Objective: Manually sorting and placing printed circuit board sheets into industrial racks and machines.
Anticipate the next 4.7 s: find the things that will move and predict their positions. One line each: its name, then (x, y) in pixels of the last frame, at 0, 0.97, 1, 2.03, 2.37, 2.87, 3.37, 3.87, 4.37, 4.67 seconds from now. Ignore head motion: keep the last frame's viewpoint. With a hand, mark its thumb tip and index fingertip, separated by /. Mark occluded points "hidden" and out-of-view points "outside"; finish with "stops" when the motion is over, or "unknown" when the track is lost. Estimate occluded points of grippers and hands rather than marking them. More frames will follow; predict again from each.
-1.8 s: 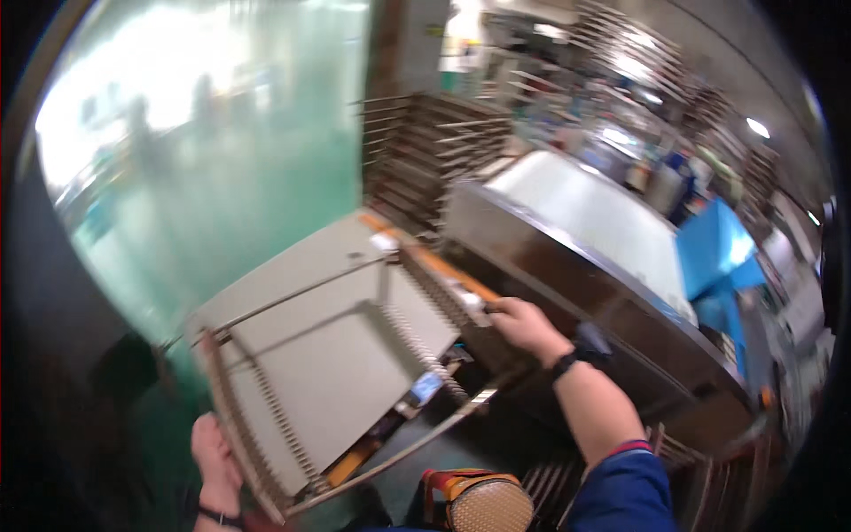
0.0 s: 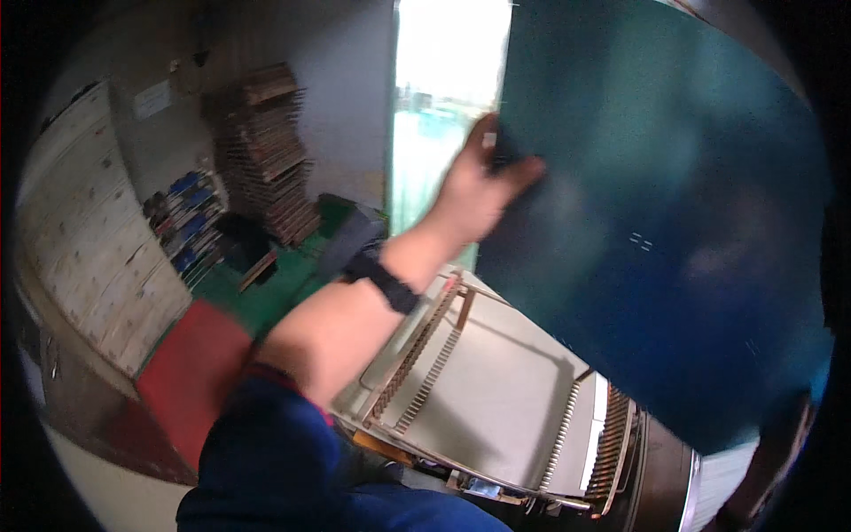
blue and copper circuit board sheet: (658, 219) (576, 233) (577, 235) (592, 245) (582, 261) (589, 259) (574, 256) (563, 254) (555, 278) (566, 285)
left hand: (539, 167)/(504, 124) (481, 232)/(481, 223) (480, 233)/(481, 223) (474, 231)/(477, 227) (476, 236)/(478, 229) (485, 241)/(485, 232) (478, 241)/(474, 228) (484, 234)/(484, 226) (486, 240)/(488, 232) (480, 238)/(480, 238)
right hand: (786, 410)/(797, 394) (681, 311)/(679, 300) (683, 311)/(681, 301) (625, 359)/(646, 331) (636, 341)/(634, 338) (640, 337)/(637, 338) (645, 332)/(643, 334) (659, 323)/(656, 321) (649, 331)/(647, 334) (641, 330)/(640, 329)

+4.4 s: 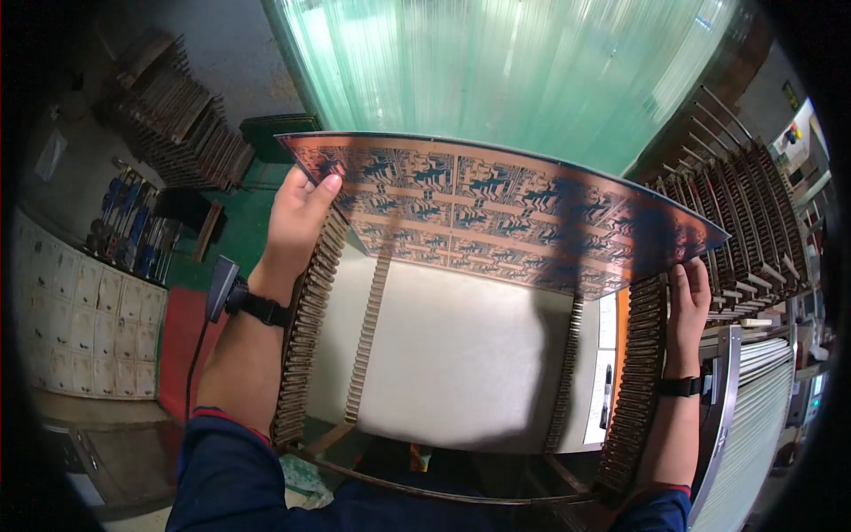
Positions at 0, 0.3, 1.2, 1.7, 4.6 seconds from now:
slotted metal rack: (468, 366) (468, 366) (511, 213) (471, 386) (463, 369)
blue and copper circuit board sheet: (492, 213) (499, 214) (485, 318) (449, 401) (462, 292)
left hand: (336, 177)/(342, 156) (330, 174)/(336, 169) (233, 268)/(182, 220) (220, 356)/(163, 323) unknown
right hand: (678, 265)/(675, 269) (665, 258)/(662, 254) (806, 339)/(810, 306) (716, 465)/(720, 459) unknown

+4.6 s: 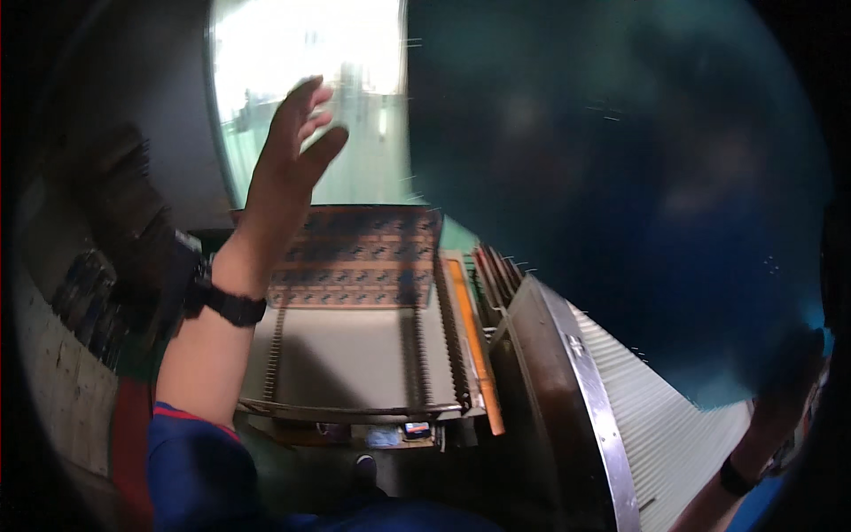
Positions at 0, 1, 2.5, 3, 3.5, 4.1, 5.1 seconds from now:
blue and copper circuit board sheet: hidden (355, 191) (356, 306) stops
blue and copper circuit board sheet: hidden hidden (753, 492) (757, 493) (689, 425) (388, 198) (344, 162)
left hand: (342, 137)/(330, 94) (219, 193)/(219, 190) unknown

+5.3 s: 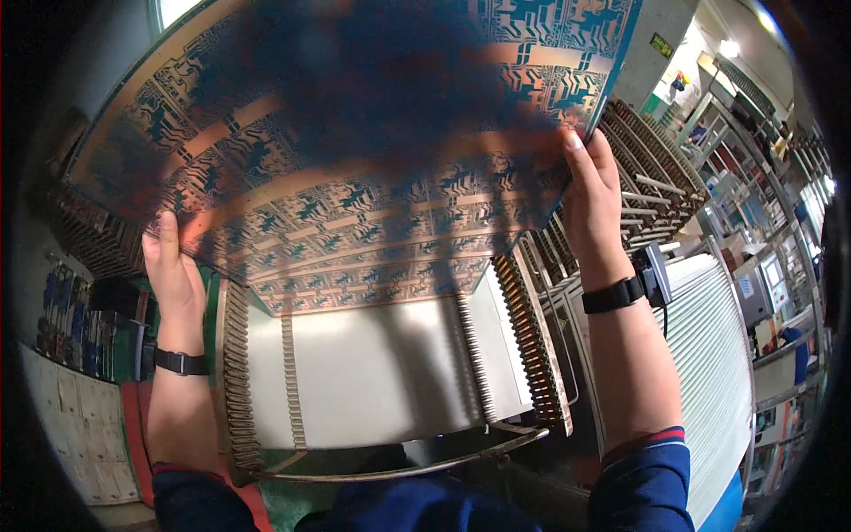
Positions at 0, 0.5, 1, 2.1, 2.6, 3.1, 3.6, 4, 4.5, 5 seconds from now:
blue and copper circuit board sheet: (366, 126) (368, 125) (362, 154) (396, 195) stops
pair of blue and copper circuit board sheets: hidden hidden hidden (717, 512) (717, 512) (717, 512) (733, 506) (750, 500) hidden (689, 460)
left hand: (164, 213)/(169, 196) (166, 220)/(171, 207) (187, 213)/(183, 208) (147, 205)/(132, 189) unknown
right hand: (574, 134)/(559, 121) (567, 126)/(554, 113) (583, 158)/(567, 148) (659, 287)/(671, 266) outside outside unknown

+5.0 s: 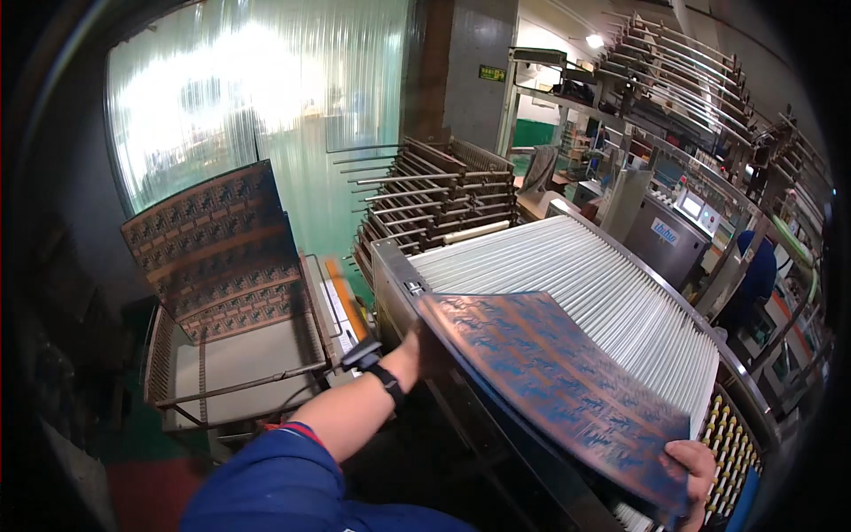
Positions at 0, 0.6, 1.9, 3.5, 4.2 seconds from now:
pair of blue and copper circuit board sheets: (558, 386) (568, 380) (183, 216) (203, 227) (208, 237)
left hand: (433, 301)/(469, 314) (480, 343)/(485, 335) (115, 271)/(117, 270) (139, 277)/(137, 275) (136, 276)/(130, 270)
right hand: (668, 472)/(673, 458) (686, 458)/(678, 448) (256, 200)/(259, 197) (295, 232)/(298, 234) (288, 247)/(301, 250)

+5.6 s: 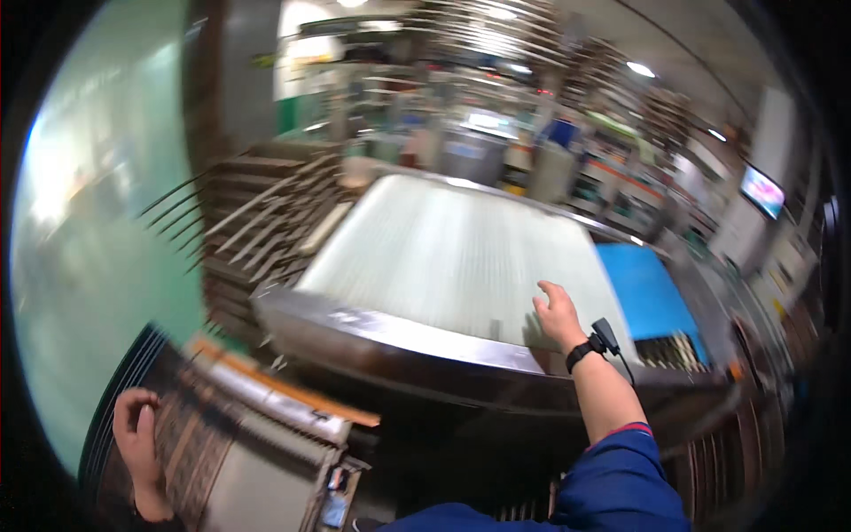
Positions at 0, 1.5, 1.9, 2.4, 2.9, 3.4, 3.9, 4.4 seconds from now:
left hand: (147, 409)/(146, 401) (609, 313)/(606, 316) (611, 326)/(612, 326) (668, 310)/(668, 310) (733, 320)/(730, 322) (751, 320)/(749, 332) stops
right hand: (538, 300)/(543, 283) (751, 367)/(747, 368) (751, 378)/(746, 383) (752, 360)/(751, 361) (766, 357)/(763, 358) (761, 357)/(761, 355) (769, 380)/(769, 380) (766, 362)/(767, 363)

